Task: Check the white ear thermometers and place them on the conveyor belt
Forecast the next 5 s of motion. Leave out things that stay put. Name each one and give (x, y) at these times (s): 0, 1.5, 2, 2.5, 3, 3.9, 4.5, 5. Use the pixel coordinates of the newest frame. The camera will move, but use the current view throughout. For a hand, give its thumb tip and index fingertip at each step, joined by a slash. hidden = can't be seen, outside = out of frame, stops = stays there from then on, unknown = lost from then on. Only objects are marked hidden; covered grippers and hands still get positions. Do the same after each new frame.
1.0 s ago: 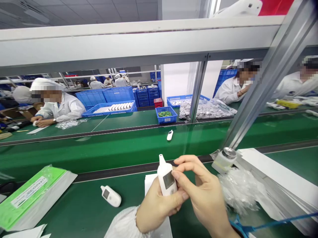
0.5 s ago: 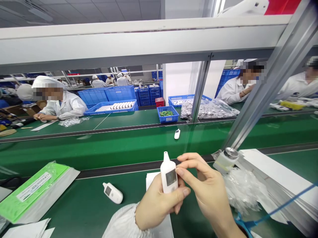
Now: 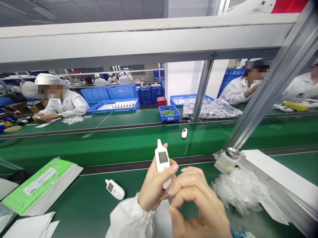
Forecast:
white ear thermometer: (163, 163) (176, 186) (189, 194) (181, 189) (180, 184) (181, 185) (174, 185) (167, 187)
small white wiping cloth: hidden (272, 209) (197, 195) (201, 178) (189, 177) (191, 175) (207, 174) (261, 197)
left hand: (179, 166)/(162, 144) (191, 192)/(186, 155) (205, 205)/(190, 163) (198, 200)/(187, 157) (194, 186)/(181, 156) (197, 189)/(183, 157) (190, 194)/(180, 148) (181, 196)/(174, 155)
right hand: (177, 194)/(178, 208) (274, 206)/(279, 216) (208, 198)/(203, 202) (204, 177)/(204, 183) (184, 175)/(189, 171) (188, 175)/(190, 174) (224, 162)/(221, 155) (269, 181)/(266, 172)

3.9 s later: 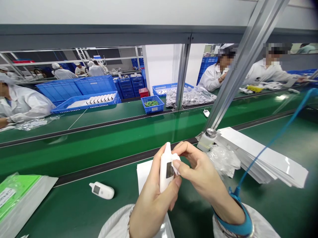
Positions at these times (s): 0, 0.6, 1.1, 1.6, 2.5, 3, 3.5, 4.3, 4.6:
white ear thermometer: (167, 172) (154, 177) (145, 187) (129, 198) (132, 201) (128, 198) (130, 199) (129, 200) (133, 198)
small white wiping cloth: (176, 161) (190, 157) (233, 165) stops
left hand: (181, 172)/(167, 145) (174, 179)/(163, 137) (166, 183)/(158, 145) (145, 188)/(142, 184) (152, 196)/(148, 193) (153, 189)/(151, 170) (164, 193)/(160, 182) (165, 197)/(163, 196) (165, 196)/(164, 196)
right hand: (173, 161)/(174, 160) (202, 143)/(200, 137) (237, 151)/(235, 145) (163, 205)/(159, 203) (156, 231)/(152, 232) (141, 220)/(135, 223) (151, 183)/(154, 190) (152, 179)/(154, 186) (152, 180)/(153, 187)

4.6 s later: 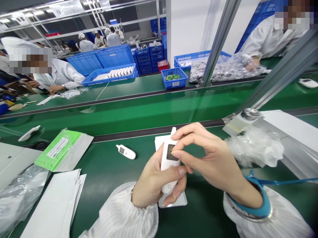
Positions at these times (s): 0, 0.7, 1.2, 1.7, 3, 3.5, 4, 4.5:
white ear thermometer: (170, 161) (171, 161) (177, 168) (173, 160) (184, 100) stops
white ear thermometer: (126, 152) (126, 152) (126, 152) (126, 152) (135, 142) (174, 136) (177, 137) (171, 132)
left hand: (188, 167)/(187, 166) (180, 156)/(186, 158) (189, 167)/(192, 176) (178, 156)/(184, 161) (140, 143)/(137, 145) (187, 137)/(168, 119) (186, 141)/(168, 120) (187, 135)/(169, 117)
right hand: (175, 149)/(176, 156) (176, 144)/(183, 136) (168, 149)/(168, 140) (181, 132)/(171, 124) (197, 127)/(190, 129) (183, 131)/(183, 128) (185, 131)/(186, 138) (182, 135)/(184, 136)

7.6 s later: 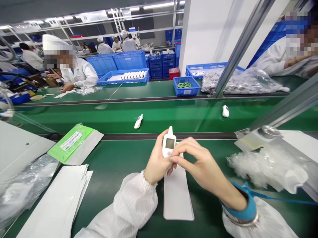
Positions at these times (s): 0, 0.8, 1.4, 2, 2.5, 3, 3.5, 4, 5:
white ear thermometer: (169, 145) (175, 155) (175, 156) (176, 162) (178, 161) (190, 88) (199, 103) stops
white ear thermometer: (139, 121) (139, 121) (139, 121) (139, 121) (139, 121) (139, 121) (200, 115) (264, 107) (205, 132)
left hand: (183, 152)/(170, 132) (192, 167)/(181, 139) (193, 167)/(183, 139) (190, 160)/(186, 140) (191, 155)/(192, 143) (159, 102)/(155, 101) (190, 116)/(186, 115) (220, 122)/(207, 113) (221, 143)/(198, 126)
right hand: (173, 157)/(174, 163) (178, 152)/(179, 158) (179, 152)/(180, 158) (185, 144)/(189, 145) (179, 141)/(179, 138) (304, 112)/(300, 105) outside (229, 116)/(231, 113) (212, 142)/(213, 147)

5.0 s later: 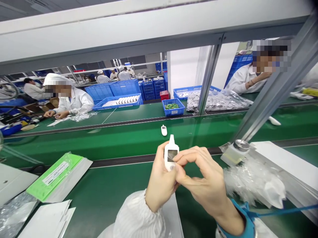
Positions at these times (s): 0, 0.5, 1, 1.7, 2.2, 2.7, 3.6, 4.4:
white ear thermometer: (171, 155) (159, 155) (141, 164) (150, 163) (151, 162) (151, 162) (152, 171) (155, 171)
left hand: (191, 163)/(176, 147) (180, 154)/(169, 141) (160, 160)/(152, 150) (162, 162)/(156, 158) (162, 162)/(156, 158) (162, 162)/(156, 157) (174, 177)/(165, 156) (176, 177)/(165, 155)
right hand: (184, 163)/(181, 168) (231, 159)/(230, 155) (237, 162)/(237, 165) (170, 166)/(169, 168) (170, 165)/(169, 167) (169, 172)/(168, 169) (161, 164)/(161, 171) (161, 165)/(162, 171)

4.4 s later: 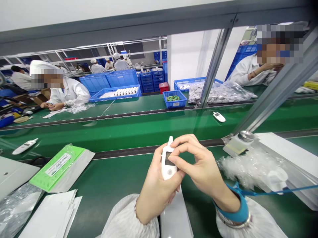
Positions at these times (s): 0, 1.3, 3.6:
white ear thermometer: (169, 161) (171, 165) (148, 122)
white ear thermometer: (25, 146) (25, 146) (77, 115)
left hand: (187, 166)/(172, 145) (167, 150)/(176, 150) (121, 124)/(122, 112)
right hand: (171, 155)/(173, 160) (173, 145)/(165, 138) unknown

